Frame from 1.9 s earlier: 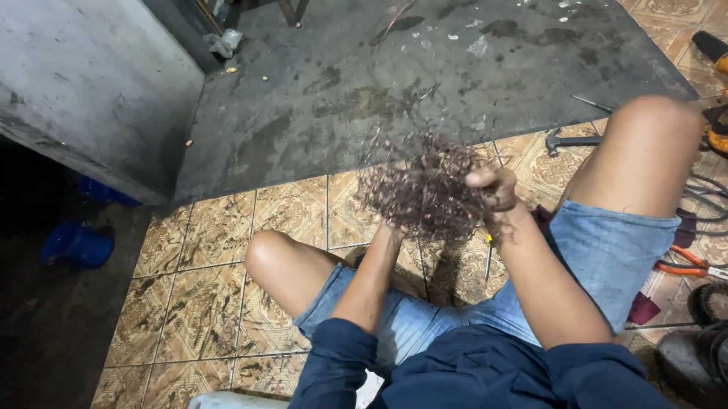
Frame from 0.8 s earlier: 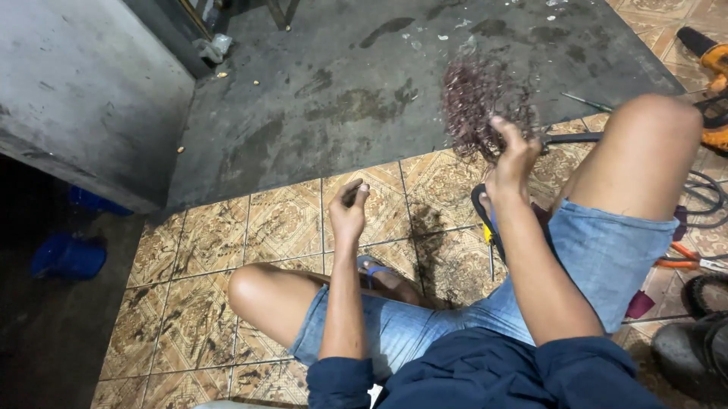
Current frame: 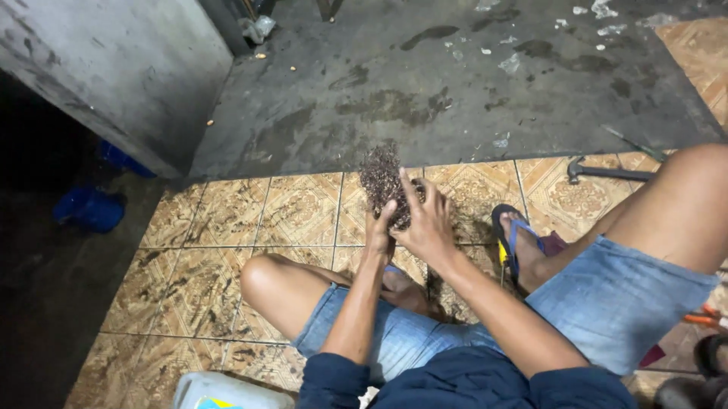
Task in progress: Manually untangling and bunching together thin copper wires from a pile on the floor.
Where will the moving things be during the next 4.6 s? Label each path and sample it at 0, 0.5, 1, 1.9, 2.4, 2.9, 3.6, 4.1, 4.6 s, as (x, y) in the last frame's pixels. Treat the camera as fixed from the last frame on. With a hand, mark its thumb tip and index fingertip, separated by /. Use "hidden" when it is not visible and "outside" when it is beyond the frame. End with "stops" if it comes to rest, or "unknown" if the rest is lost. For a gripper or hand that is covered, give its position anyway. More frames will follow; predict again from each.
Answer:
tangled bundle of thin copper wire: (388, 187) (392, 186) (406, 188) (324, 198) (368, 198) (319, 191) (369, 183) (360, 193) (441, 167)
left hand: (389, 211)/(381, 203) (391, 205)/(392, 199) (408, 221)/(388, 196) (352, 200)/(314, 210) (391, 218)/(349, 180) (343, 213)/(286, 188) (352, 205)/(364, 164) (330, 194)/(341, 169) (397, 197)/(381, 143)
right hand: (391, 227)/(401, 171) (420, 196)/(434, 153) (503, 151)/(499, 127) (441, 214)/(442, 216) (353, 171)/(353, 167) (473, 221)/(456, 178) (414, 93)/(392, 85) (376, 88)/(382, 83) (465, 77)/(483, 73)

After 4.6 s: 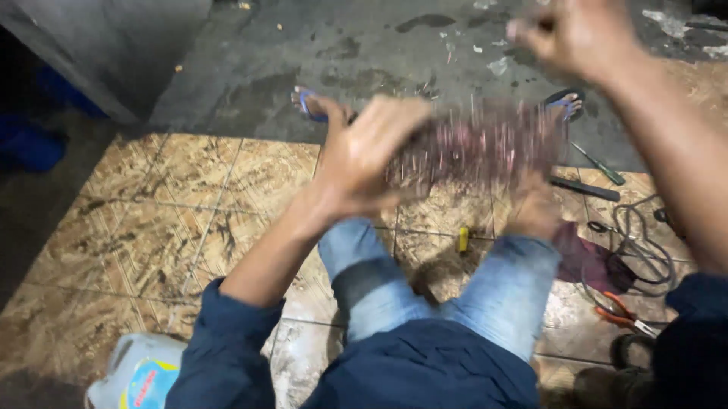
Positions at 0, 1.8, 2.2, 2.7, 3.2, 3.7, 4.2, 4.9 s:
tangled bundle of thin copper wire: (466, 148) (477, 193) (413, 127) (433, 183) (474, 245) (507, 348) (446, 232) (405, 200)
left hand: (425, 170)/(432, 107) (413, 215)/(450, 156) (401, 160)/(384, 127) (415, 214)/(394, 165) (447, 281)/(437, 211) (445, 348)/(487, 287) (430, 270)/(426, 216) (381, 216)/(366, 220)

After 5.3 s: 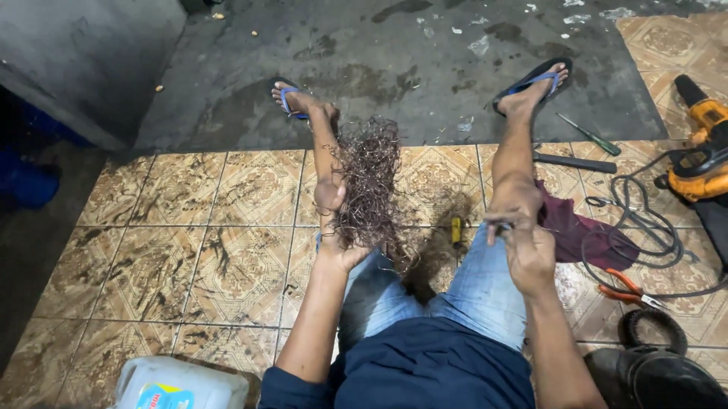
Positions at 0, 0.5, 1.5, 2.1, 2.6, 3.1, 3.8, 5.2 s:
tangled bundle of thin copper wire: (369, 187) (383, 185) (432, 197) (460, 265) (431, 289) (413, 221) (415, 227) (419, 224)
left hand: (341, 183)/(369, 187) (366, 181)/(370, 192) (442, 207)/(406, 194) (423, 281)/(433, 230) (398, 301)/(408, 243) (403, 219)/(383, 224) (410, 216)/(382, 220) (427, 224)/(390, 209)
right hand: (533, 209)/(496, 238) (578, 226)/(552, 253) (490, 233)/(481, 258) (475, 134)/(489, 152) (477, 207)/(461, 215) (451, 225)/(449, 218) (432, 229)/(428, 217) (421, 242)/(422, 229)

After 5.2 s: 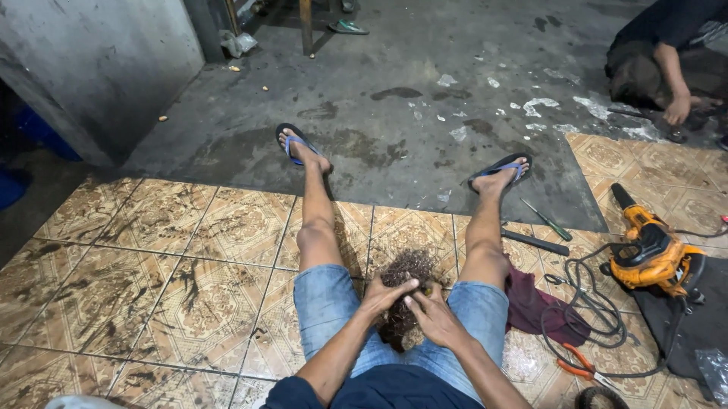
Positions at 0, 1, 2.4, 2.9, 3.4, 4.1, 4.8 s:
tangled bundle of thin copper wire: (407, 284) (420, 276) (398, 268) (457, 290) (426, 296) (411, 265) (431, 299)
left hand: (415, 284)/(379, 268) (399, 267)/(394, 261) (373, 266)/(372, 265) (438, 289)/(437, 261) (398, 284)/(415, 252) (386, 249)/(385, 255) (415, 272)/(423, 264)
right hand: (408, 300)/(409, 290) (468, 274)/(468, 266) (675, 261)/(656, 262) (496, 176)/(448, 183) (501, 103)/(496, 99) (491, 281)/(482, 281) (450, 256)/(450, 244)

